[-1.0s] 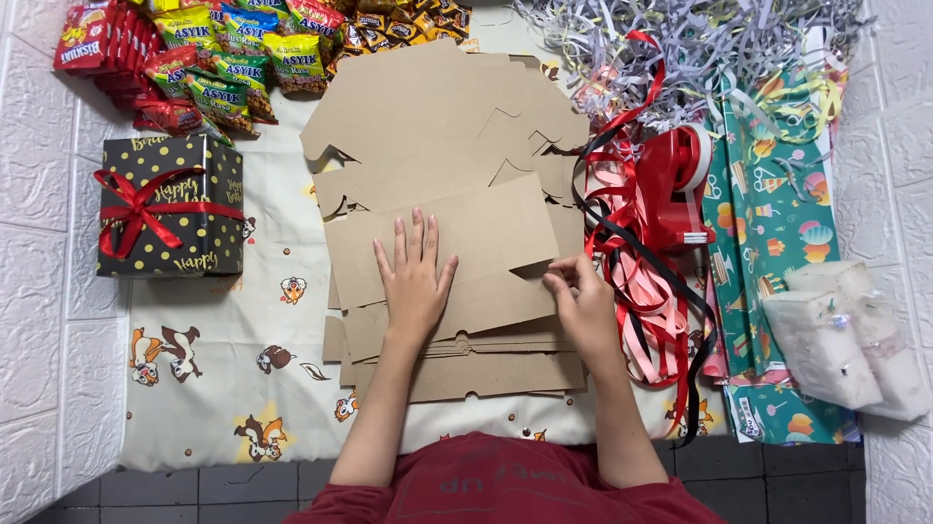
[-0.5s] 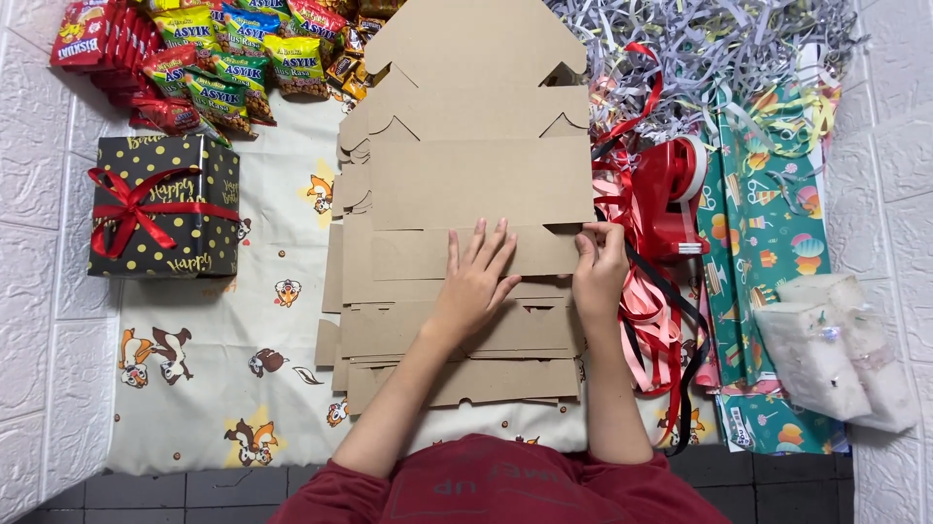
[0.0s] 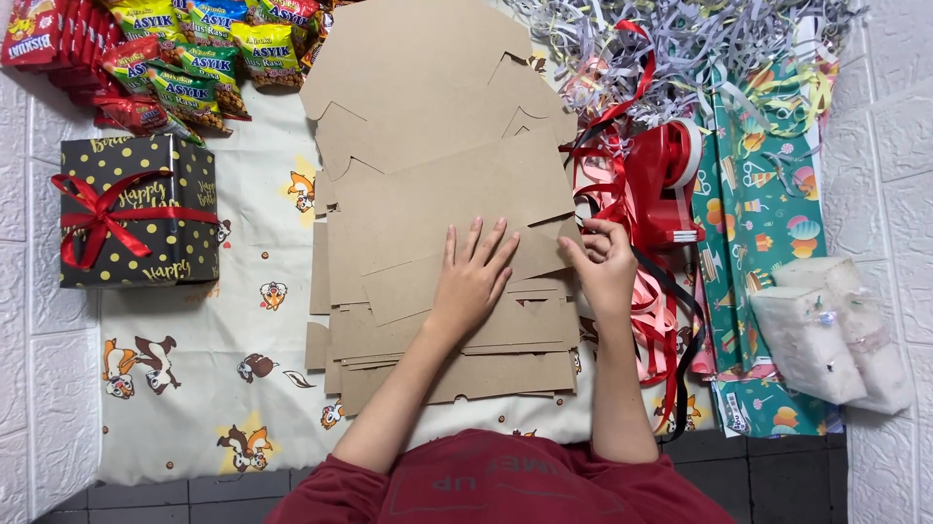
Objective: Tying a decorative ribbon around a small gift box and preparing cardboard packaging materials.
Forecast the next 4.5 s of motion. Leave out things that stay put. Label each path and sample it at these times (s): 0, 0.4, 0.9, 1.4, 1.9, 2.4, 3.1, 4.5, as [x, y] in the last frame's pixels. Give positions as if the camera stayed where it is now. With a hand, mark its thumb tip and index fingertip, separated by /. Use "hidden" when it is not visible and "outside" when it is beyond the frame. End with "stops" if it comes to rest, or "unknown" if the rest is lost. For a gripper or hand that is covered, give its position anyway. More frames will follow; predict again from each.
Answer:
left hand: [511, 269]/[520, 236] [497, 259]/[510, 227] [491, 246]/[497, 218] [506, 262]/[528, 233] [502, 264]/[526, 236] [503, 264]/[522, 237] [504, 261]/[511, 220] [504, 259]/[510, 219]
right hand: [562, 240]/[588, 225] [543, 273]/[539, 256] [523, 270]/[517, 266] [524, 282]/[515, 266] [547, 266]/[525, 244] [542, 264]/[522, 241] [538, 271]/[523, 239] [528, 273]/[523, 237]

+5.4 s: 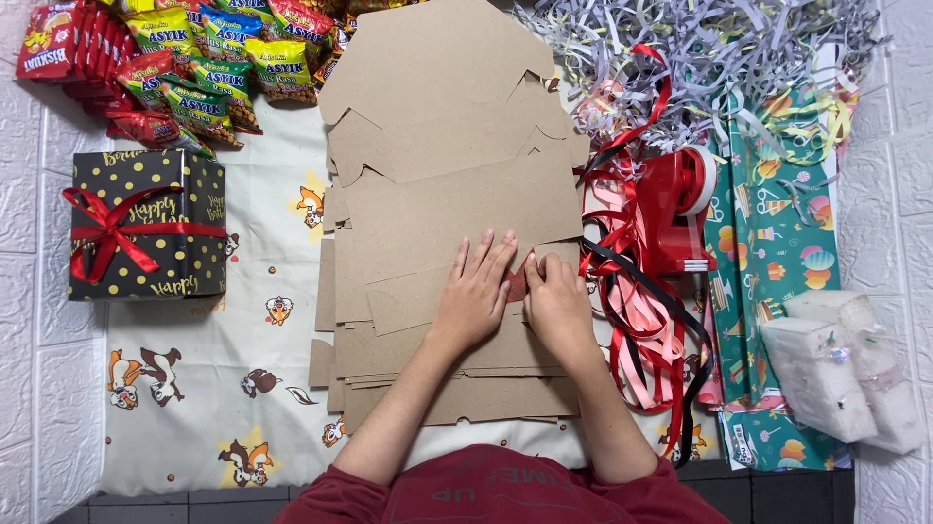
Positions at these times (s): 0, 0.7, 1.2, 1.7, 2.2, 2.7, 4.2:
left hand: [509, 282]/[517, 242] [505, 283]/[531, 257] stops
right hand: [534, 294]/[529, 261] [552, 293]/[535, 263] [550, 291]/[532, 257] [545, 299]/[532, 259] [547, 306]/[533, 264] [552, 311]/[534, 274] [568, 314]/[538, 266]

